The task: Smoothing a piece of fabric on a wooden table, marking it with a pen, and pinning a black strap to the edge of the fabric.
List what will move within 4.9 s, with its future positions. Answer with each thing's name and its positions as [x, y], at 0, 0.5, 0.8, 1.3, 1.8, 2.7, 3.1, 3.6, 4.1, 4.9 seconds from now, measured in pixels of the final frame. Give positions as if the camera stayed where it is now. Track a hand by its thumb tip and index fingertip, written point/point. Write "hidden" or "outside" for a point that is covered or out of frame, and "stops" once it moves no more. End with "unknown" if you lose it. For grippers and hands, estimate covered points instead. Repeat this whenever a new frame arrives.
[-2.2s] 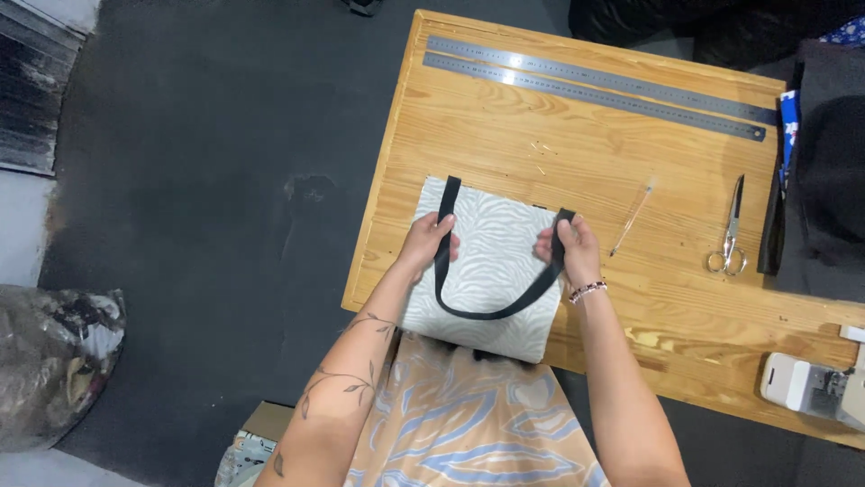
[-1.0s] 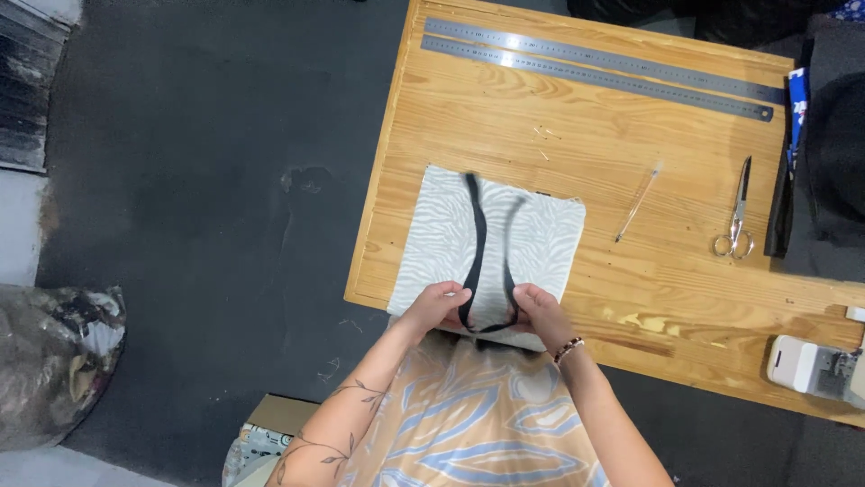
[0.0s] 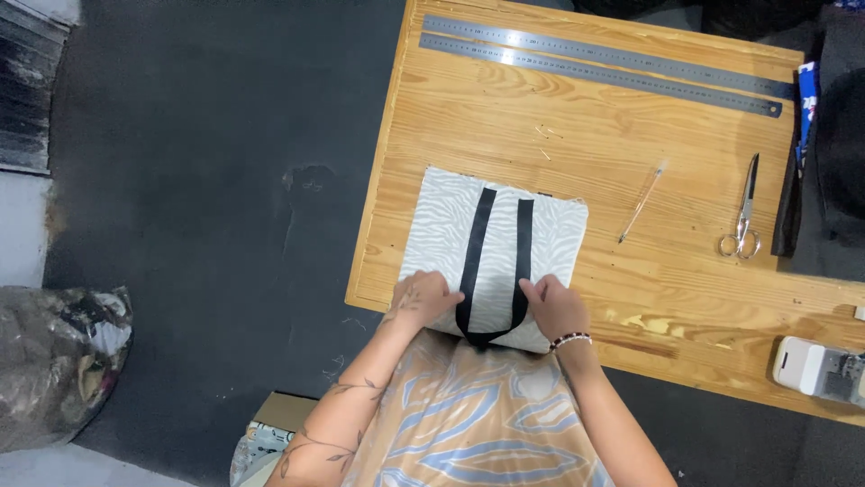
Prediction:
black strap: [492, 291] [493, 278] [488, 273] [490, 273] [493, 272] [528, 227] [539, 192] [559, 155] [525, 155] [502, 186]
left hand: [460, 293]/[447, 304] [491, 210]/[483, 200] [504, 212]/[500, 210] [514, 230]/[506, 220] [516, 228]/[506, 214] [496, 213]/[494, 212] [493, 213]/[504, 207] [504, 235]/[499, 223] [500, 255]/[485, 258] [504, 229]/[506, 227]
right hand: [516, 284]/[540, 303] [520, 211]/[529, 197] [521, 217]/[524, 209] [520, 219]/[524, 211] [517, 220]/[518, 213] [570, 172]/[576, 159] [585, 135]/[592, 121] [613, 90]/[625, 73] [556, 79]/[562, 72] [505, 161]/[507, 152]

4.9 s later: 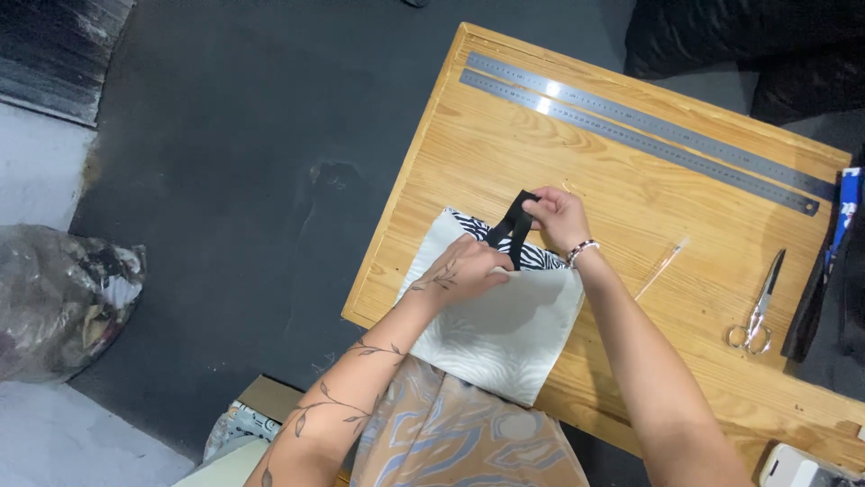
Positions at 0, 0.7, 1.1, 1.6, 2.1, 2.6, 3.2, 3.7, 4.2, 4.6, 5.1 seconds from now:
black strap: [515, 227] [504, 248] [517, 245] [512, 233] [538, 241] [564, 239] [564, 246] [568, 251] [578, 252] stops
left hand: [506, 277]/[509, 274] [505, 287]/[509, 289] [501, 273]/[506, 260] [498, 255]/[511, 222] [502, 251]/[509, 229] [542, 271]/[547, 234] [544, 264]/[538, 254] [541, 266]/[535, 267] [549, 264]/[544, 255] stops
right hand: [522, 204]/[526, 196] [513, 244]/[509, 232] [521, 249]/[522, 237] [516, 243]/[510, 234] [550, 255]/[544, 245] [551, 255]/[547, 244] [553, 256]/[548, 247] [546, 267]/[546, 254] [553, 268]/[551, 257] [557, 264]/[553, 259] [558, 247]/[561, 241]

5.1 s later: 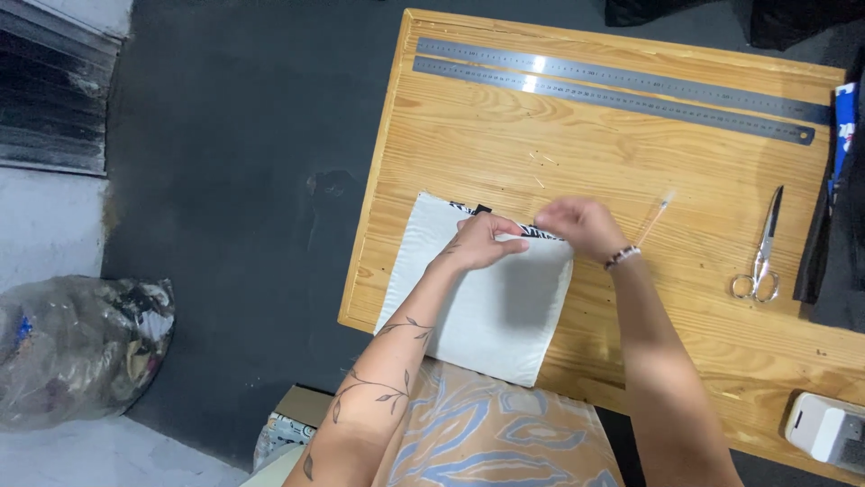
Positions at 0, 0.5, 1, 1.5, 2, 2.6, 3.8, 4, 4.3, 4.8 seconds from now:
black strap: [524, 231] [529, 233] [535, 231] [536, 232] [542, 233] [542, 234] [495, 219] [495, 219] [470, 214] [421, 217]
small sewing pin: [539, 181] [545, 188] [540, 239] [538, 239] [536, 239] [536, 240] hidden hidden hidden hidden
left hand: [529, 246]/[525, 233] [528, 245]/[526, 235] [527, 244]/[522, 232] [526, 243]/[526, 232] [532, 243]/[534, 233] [531, 245]/[531, 234] [489, 214]/[498, 202] [448, 212]/[457, 197] [442, 221]/[452, 205] [450, 231]/[453, 208]
right hand: [535, 225]/[539, 217] [558, 195]/[561, 189] [544, 243]/[543, 237] [542, 245]/[543, 241] [540, 243]/[540, 242] [538, 242]/[541, 239] [559, 235]/[569, 221] [545, 220]/[546, 216] [487, 211]/[483, 199] [461, 214]/[460, 209]

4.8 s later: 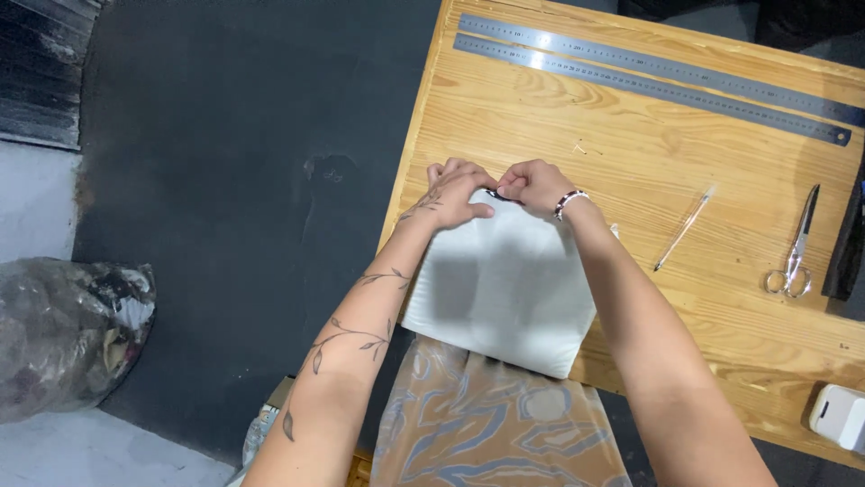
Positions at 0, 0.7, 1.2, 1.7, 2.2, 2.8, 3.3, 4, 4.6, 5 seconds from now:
small sewing pin: [588, 149] [588, 149] [588, 149] [588, 149] [588, 149] [588, 149] [588, 149] [601, 162] [503, 205] [503, 205]
left hand: [494, 215]/[496, 191] [498, 211]/[498, 200] [493, 216]/[493, 207] [492, 214]/[492, 204] [494, 222]/[489, 213] [493, 217]/[493, 205] [497, 217]/[493, 209] [494, 212]/[491, 204] stops
right hand: [502, 198]/[500, 193] [509, 216]/[510, 204] [512, 216]/[511, 208] [500, 218]/[503, 207] [501, 221]/[500, 214] [502, 221]/[501, 214] [530, 202]/[529, 193] [606, 166]/[615, 168] [506, 219]/[520, 205] [505, 218]/[522, 207]

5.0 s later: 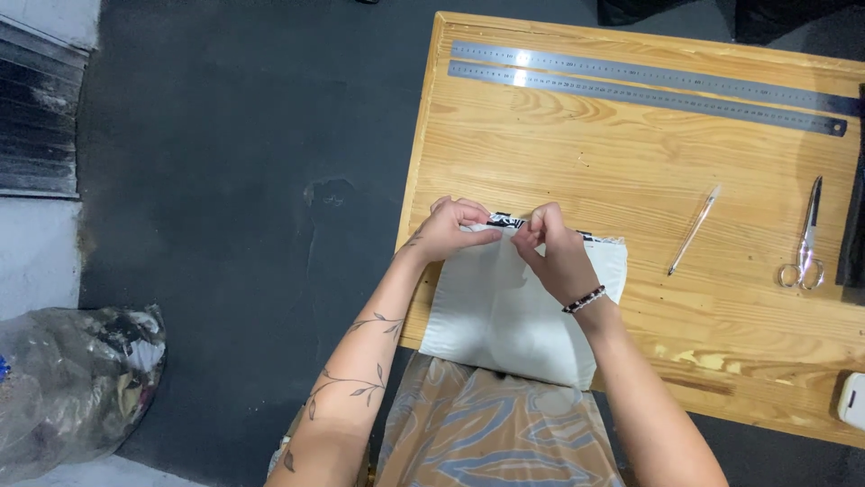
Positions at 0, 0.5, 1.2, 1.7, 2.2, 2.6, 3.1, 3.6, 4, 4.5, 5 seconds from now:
pale zebra-print fabric bag: [520, 299] [521, 298] [521, 299] [521, 300] [520, 300] [519, 294] [527, 295] [524, 301] [512, 358] [518, 449] [552, 486]
black strap: [497, 223] [497, 222] [499, 225] [501, 227] [501, 233] [503, 215] [503, 215] [497, 217] [458, 314] [449, 436] [488, 453]
left hand: [501, 239]/[497, 228] [498, 233]/[494, 225] [489, 234]/[499, 226] [489, 232]/[497, 227] [495, 242]/[500, 237] [476, 201]/[476, 188] [459, 223]/[446, 210] [450, 219]/[448, 213] [404, 314]/[403, 323] [394, 428]/[397, 415] [429, 451]/[430, 444]
right hand: [516, 242]/[533, 232] [512, 246]/[523, 234] [510, 236]/[529, 232] [506, 238]/[526, 234] [503, 248]/[532, 237] [578, 222]/[581, 215] [632, 256]/[638, 248] [630, 255]/[632, 252] [639, 348]/[641, 344] [632, 458]/[637, 457] [666, 461]/[670, 469]

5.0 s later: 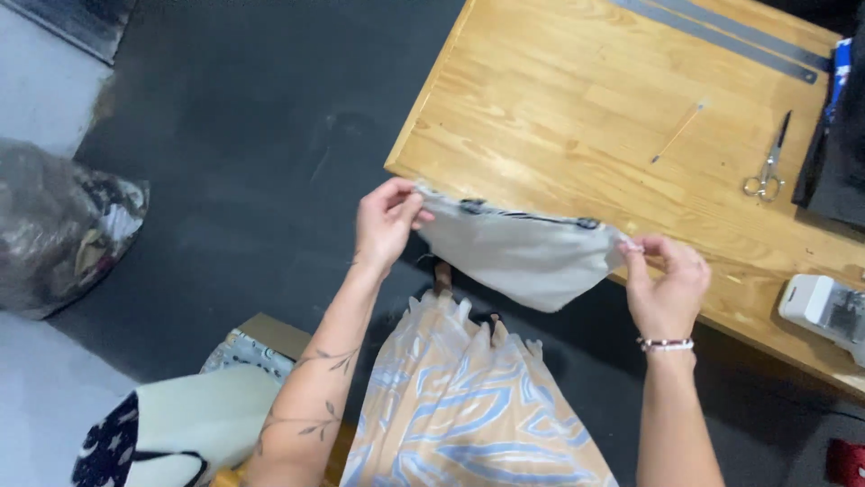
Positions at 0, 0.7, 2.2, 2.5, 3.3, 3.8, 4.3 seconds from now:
pale zebra-print fabric bag: [520, 252] [525, 193] [530, 141] [525, 151] [532, 136] [531, 146] [529, 151]
black strap: [472, 206] [510, 110] [520, 78] stops
left hand: [419, 198]/[422, 190] [465, 105]/[464, 104] [574, 169]/[586, 129] [572, 166]/[590, 123] [573, 158]/[594, 114] [564, 163]/[593, 113] [560, 164]/[589, 113]
right hand: [625, 247]/[628, 247] [625, 165]/[630, 166] [595, 114]/[608, 104] [577, 127]/[581, 125] [619, 123]/[618, 109] [573, 149]/[591, 121] [569, 151]/[592, 125]

